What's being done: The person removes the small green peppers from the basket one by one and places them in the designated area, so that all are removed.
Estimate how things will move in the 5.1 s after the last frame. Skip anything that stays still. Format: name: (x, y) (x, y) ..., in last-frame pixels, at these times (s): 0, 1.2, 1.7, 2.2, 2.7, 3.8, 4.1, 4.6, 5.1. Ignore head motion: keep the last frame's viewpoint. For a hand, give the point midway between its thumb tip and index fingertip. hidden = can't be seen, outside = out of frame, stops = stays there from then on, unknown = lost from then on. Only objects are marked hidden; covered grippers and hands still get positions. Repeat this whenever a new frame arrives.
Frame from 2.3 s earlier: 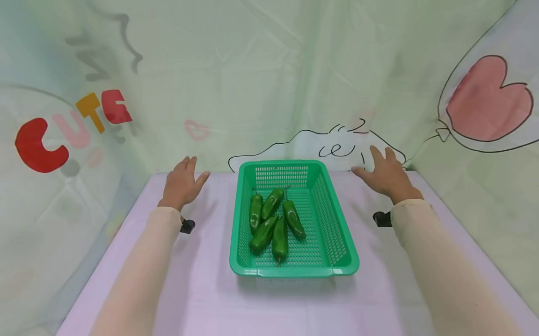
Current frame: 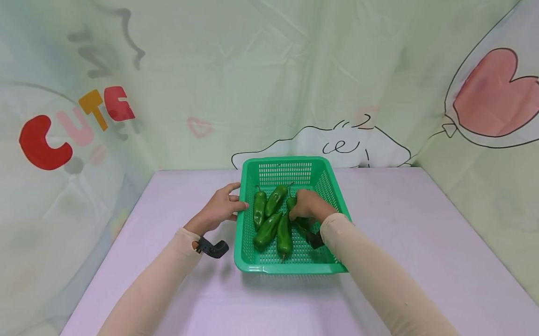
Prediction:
slender green pepper: (296, 217) (305, 209) (309, 201) (316, 194) (324, 189) (348, 185) (351, 186) (355, 189) (355, 192)
right hand: (305, 208) (312, 200) (317, 192) (326, 185) (334, 179) (359, 175) (362, 176) (366, 179) (367, 183)

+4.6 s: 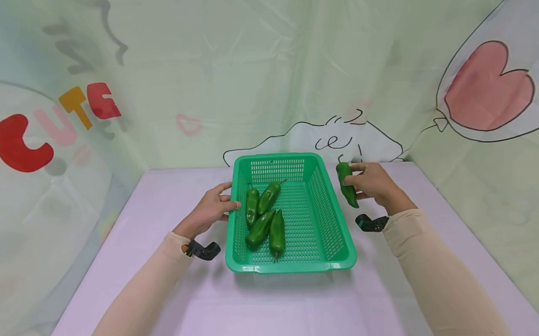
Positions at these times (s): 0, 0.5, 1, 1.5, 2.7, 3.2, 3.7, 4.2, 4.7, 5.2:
slender green pepper: (347, 185) (346, 186) (347, 188) (348, 190) (350, 194) (341, 196) stops
right hand: (358, 175) (359, 179) (362, 183) (362, 187) (364, 191) (363, 191) (363, 188) (354, 167) (312, 175) (295, 201)

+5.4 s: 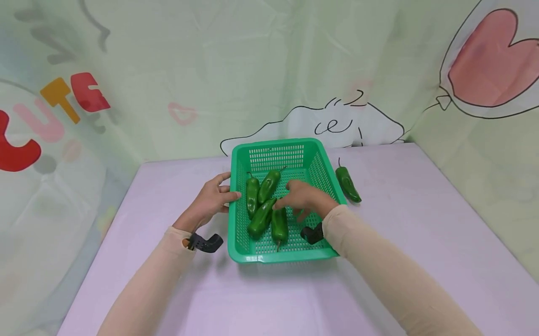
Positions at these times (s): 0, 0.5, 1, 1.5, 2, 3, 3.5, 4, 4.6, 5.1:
plump green pepper: (280, 224) (280, 226) (286, 224) (292, 219) (291, 212) (299, 197) (307, 193) (317, 186) (333, 175) (352, 172)
right hand: (293, 195) (288, 214) (292, 213) (295, 209) (296, 196) (308, 183) (315, 178) (326, 171) (344, 161) (361, 156)

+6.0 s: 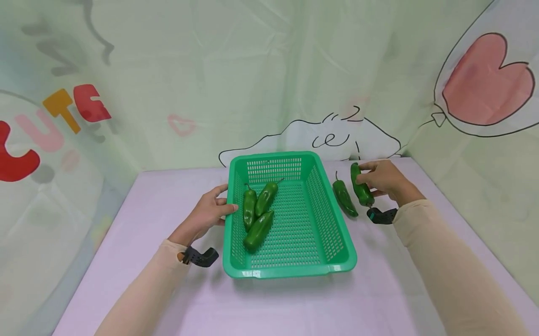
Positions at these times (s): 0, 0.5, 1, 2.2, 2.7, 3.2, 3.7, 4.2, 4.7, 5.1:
right hand: (369, 174) (370, 180) (368, 182) (370, 184) (372, 181) (360, 164) (315, 156) (285, 173) (273, 187) (273, 190)

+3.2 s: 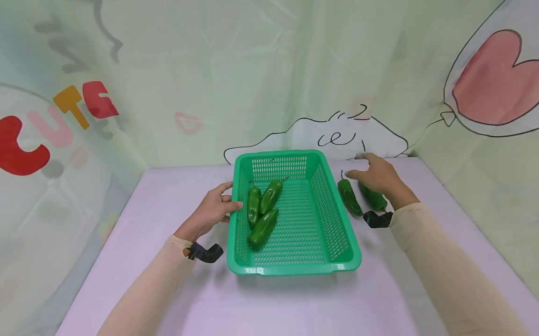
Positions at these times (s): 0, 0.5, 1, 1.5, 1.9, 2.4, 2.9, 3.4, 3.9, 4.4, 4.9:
tapered green pepper: (270, 196) (270, 196) (270, 196) (269, 200) (271, 202) (278, 204) (282, 198) (284, 192) (293, 183) (305, 176) (321, 171)
right hand: (366, 164) (321, 155) (290, 171) (277, 185) (278, 189) (281, 188) (287, 185) (290, 176) (300, 167) (314, 161) (330, 155)

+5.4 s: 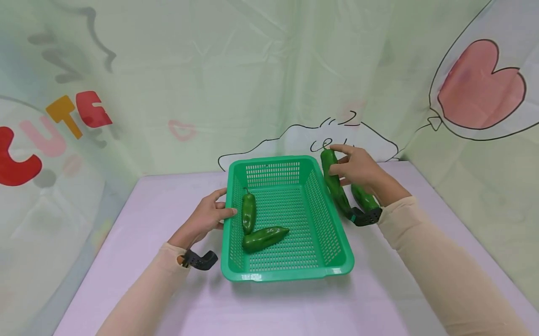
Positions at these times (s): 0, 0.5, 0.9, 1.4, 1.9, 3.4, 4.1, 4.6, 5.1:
tapered green pepper: (331, 173) (350, 173) (363, 174) (376, 179) (383, 185) (385, 195) stops
right hand: (341, 157) (360, 157) (374, 160) (388, 165) (394, 172) (399, 186) (386, 168) (338, 161) (290, 194)

